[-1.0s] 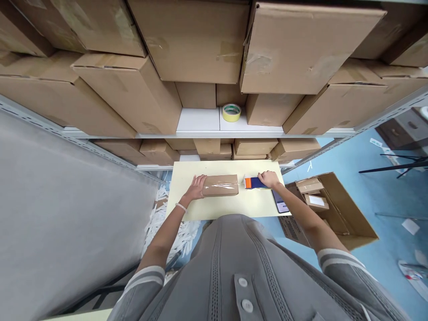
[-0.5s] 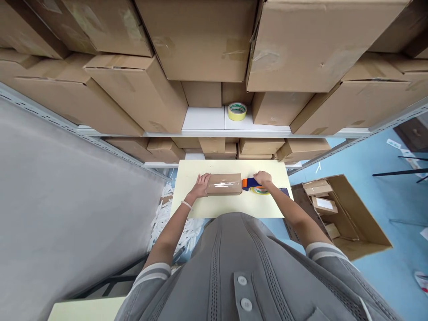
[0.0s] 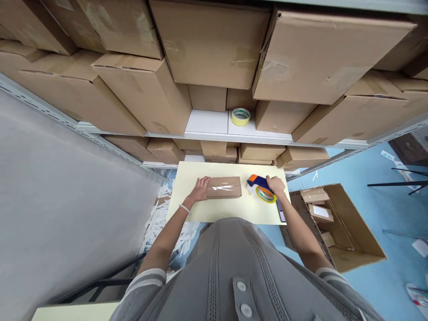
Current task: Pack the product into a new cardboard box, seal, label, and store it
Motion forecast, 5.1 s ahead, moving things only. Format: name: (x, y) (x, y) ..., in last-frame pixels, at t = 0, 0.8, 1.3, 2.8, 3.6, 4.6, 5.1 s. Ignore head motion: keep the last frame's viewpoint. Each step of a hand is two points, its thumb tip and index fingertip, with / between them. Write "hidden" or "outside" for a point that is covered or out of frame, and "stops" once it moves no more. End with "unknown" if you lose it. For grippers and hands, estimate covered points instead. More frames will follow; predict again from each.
orange and blue tape dispenser: (261, 187) (212, 120) stops
small taped cardboard box: (223, 187) (223, 187) (223, 187) (229, 195) (224, 190) stops
right hand: (267, 177)/(269, 183) (210, 114)/(212, 121) (214, 120)/(217, 120) (245, 188)/(246, 181) (243, 187)/(245, 181) (242, 190)/(241, 186) (238, 190)/(238, 188)

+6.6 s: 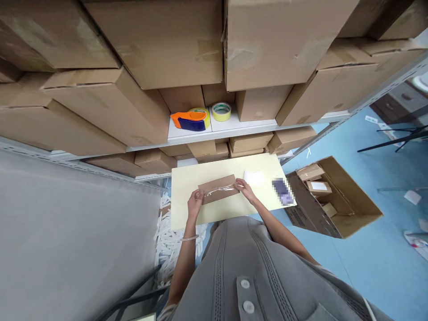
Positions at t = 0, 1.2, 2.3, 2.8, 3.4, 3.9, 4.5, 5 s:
white shipping label: (253, 177) (259, 173) (199, 175) (182, 189) (178, 183) (163, 206) (93, 261) outside
small white paper slip: hidden (253, 184) (232, 171) (256, 179) stops
white label backing paper: hidden hidden hidden hidden hidden hidden (110, 209) (48, 221)
left hand: (203, 192)/(200, 190) (249, 176)/(251, 175) (202, 182)/(204, 180) (175, 175)/(180, 182) (199, 187)/(200, 179) (180, 199)/(185, 197) (115, 292)/(125, 286) outside
right hand: (236, 185)/(236, 180) (264, 183)/(262, 183) (236, 171)/(237, 180) (200, 176)/(202, 184) (198, 178)/(201, 184) (177, 190)/(185, 198) (92, 196)/(111, 195) (50, 211)/(72, 212)

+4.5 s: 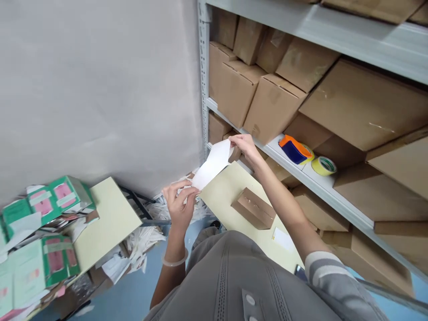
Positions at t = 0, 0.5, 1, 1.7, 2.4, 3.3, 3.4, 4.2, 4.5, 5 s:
small taped cardboard box: (254, 209) (254, 209) (254, 209) (254, 209) (254, 209) (254, 209) (254, 208) (258, 215) (282, 233) outside
white shipping label: (211, 165) (157, 210) (182, 194) (262, 212) (256, 206) (253, 210) (253, 211) (257, 217) (280, 234) outside
white label backing paper: (223, 150) (195, 127) hidden hidden hidden hidden hidden hidden hidden hidden
left hand: (195, 189)/(198, 192) (164, 201)/(164, 202) (190, 189)/(189, 190) (257, 201)/(256, 198) (249, 197)/(253, 195) (248, 201)/(240, 196) (247, 202)/(241, 197) (248, 212)/(250, 199) (270, 226)/(272, 209) (339, 319)/(333, 296)
right hand: (228, 137)/(231, 144) (202, 124)/(202, 133) (218, 161)/(214, 156) (279, 222)/(276, 225) (268, 215)/(266, 216) (265, 217)/(267, 221) (265, 217)/(267, 222) (269, 227)/(269, 230) (298, 253)/(296, 255) outside

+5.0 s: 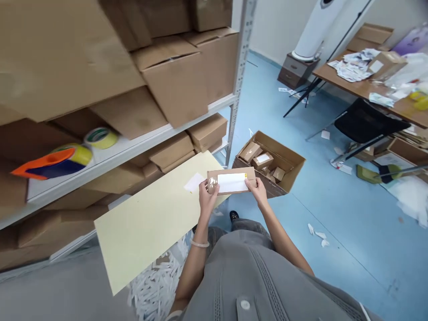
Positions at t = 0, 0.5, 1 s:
small taped cardboard box: (231, 181) (291, 152) (274, 153)
white shipping label: (232, 183) (290, 153) (273, 151)
left hand: (217, 186)/(209, 180) (280, 147)/(272, 139) (238, 156)/(232, 152)
right hand: (246, 181)/(249, 180) (318, 157)/(317, 157) (302, 158)/(297, 159)

